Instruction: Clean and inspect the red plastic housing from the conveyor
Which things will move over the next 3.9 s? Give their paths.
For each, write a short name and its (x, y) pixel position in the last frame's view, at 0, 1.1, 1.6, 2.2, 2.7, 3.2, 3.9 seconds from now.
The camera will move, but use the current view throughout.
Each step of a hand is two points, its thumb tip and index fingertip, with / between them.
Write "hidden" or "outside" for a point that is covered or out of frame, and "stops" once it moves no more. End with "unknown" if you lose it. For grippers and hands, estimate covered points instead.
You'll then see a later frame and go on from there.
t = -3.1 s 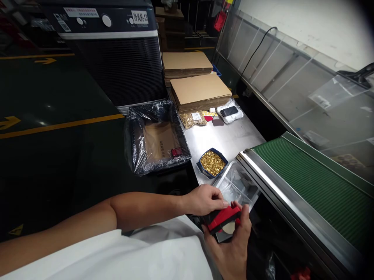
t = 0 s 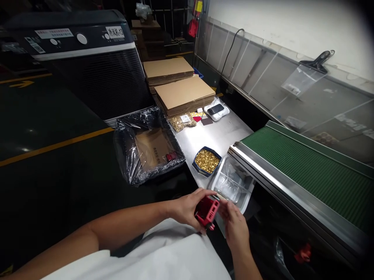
red and black plastic housing: (207, 212) (156, 205) (158, 209) (163, 211) (165, 209) (163, 208) (160, 207)
left hand: (205, 242)/(217, 195) (163, 185)/(162, 190) (163, 188)/(165, 192) (167, 190)/(170, 192) (170, 189)/(172, 191) (169, 188)/(171, 191) (167, 187)/(169, 190)
right hand: (230, 204)/(221, 202) (227, 182)/(225, 185) (229, 180)/(226, 184) (227, 186)/(229, 187) (230, 186)/(231, 190) (224, 187)/(226, 187) (229, 188)/(229, 191)

